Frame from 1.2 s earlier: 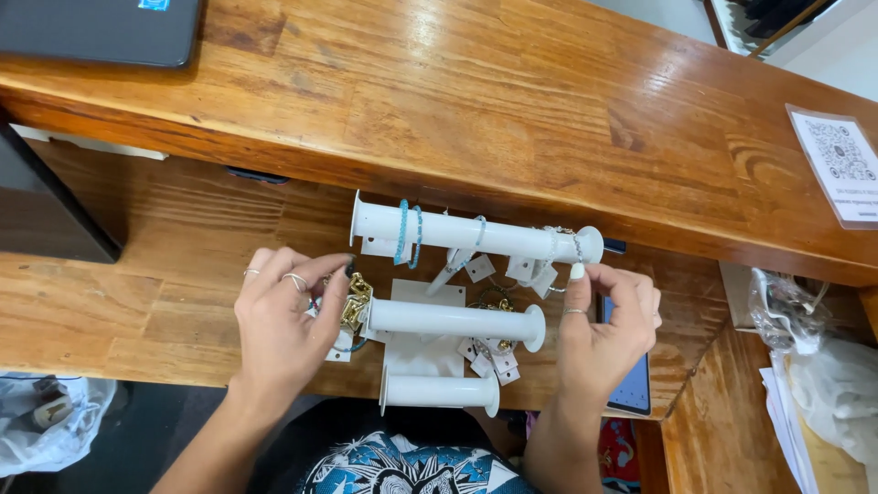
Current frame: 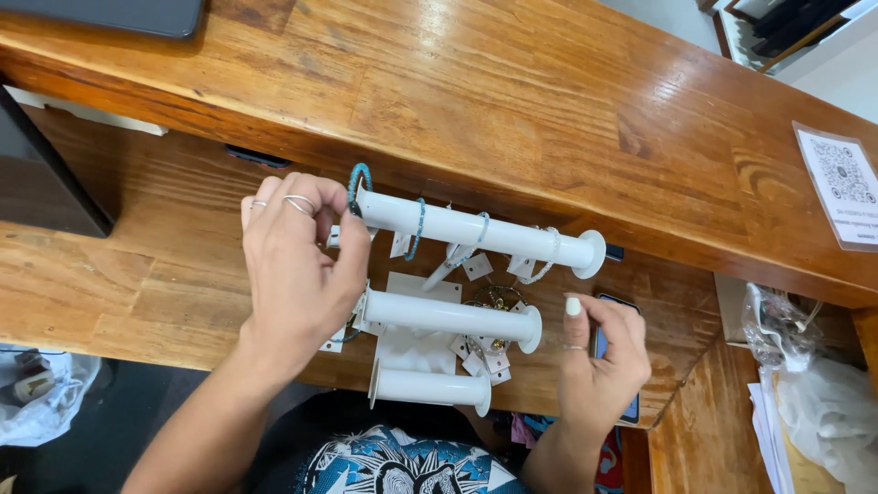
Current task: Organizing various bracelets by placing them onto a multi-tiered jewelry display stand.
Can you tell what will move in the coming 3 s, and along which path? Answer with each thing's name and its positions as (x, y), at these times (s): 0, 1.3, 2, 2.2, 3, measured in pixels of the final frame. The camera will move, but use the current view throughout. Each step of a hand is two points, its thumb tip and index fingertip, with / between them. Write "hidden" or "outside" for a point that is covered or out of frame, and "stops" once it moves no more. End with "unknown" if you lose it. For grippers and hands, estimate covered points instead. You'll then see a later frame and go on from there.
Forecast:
turquoise beaded bracelet: (358, 187) hidden hidden (321, 262) hidden
blue and gray beaded bracelet: (417, 229) (426, 238) (391, 199) (350, 204) hidden
thin pale bracelet with tag: (547, 255) (557, 285) hidden hidden hidden
left hand: (343, 216)/(342, 223) (439, 253)/(436, 207) (374, 196)/(381, 192) (324, 191)/(321, 178) (451, 211)/(458, 198)
right hand: (572, 303)/(573, 300) (578, 264)/(578, 255) (595, 315)/(596, 313) (583, 323)/(584, 318) (537, 288)/(536, 279)

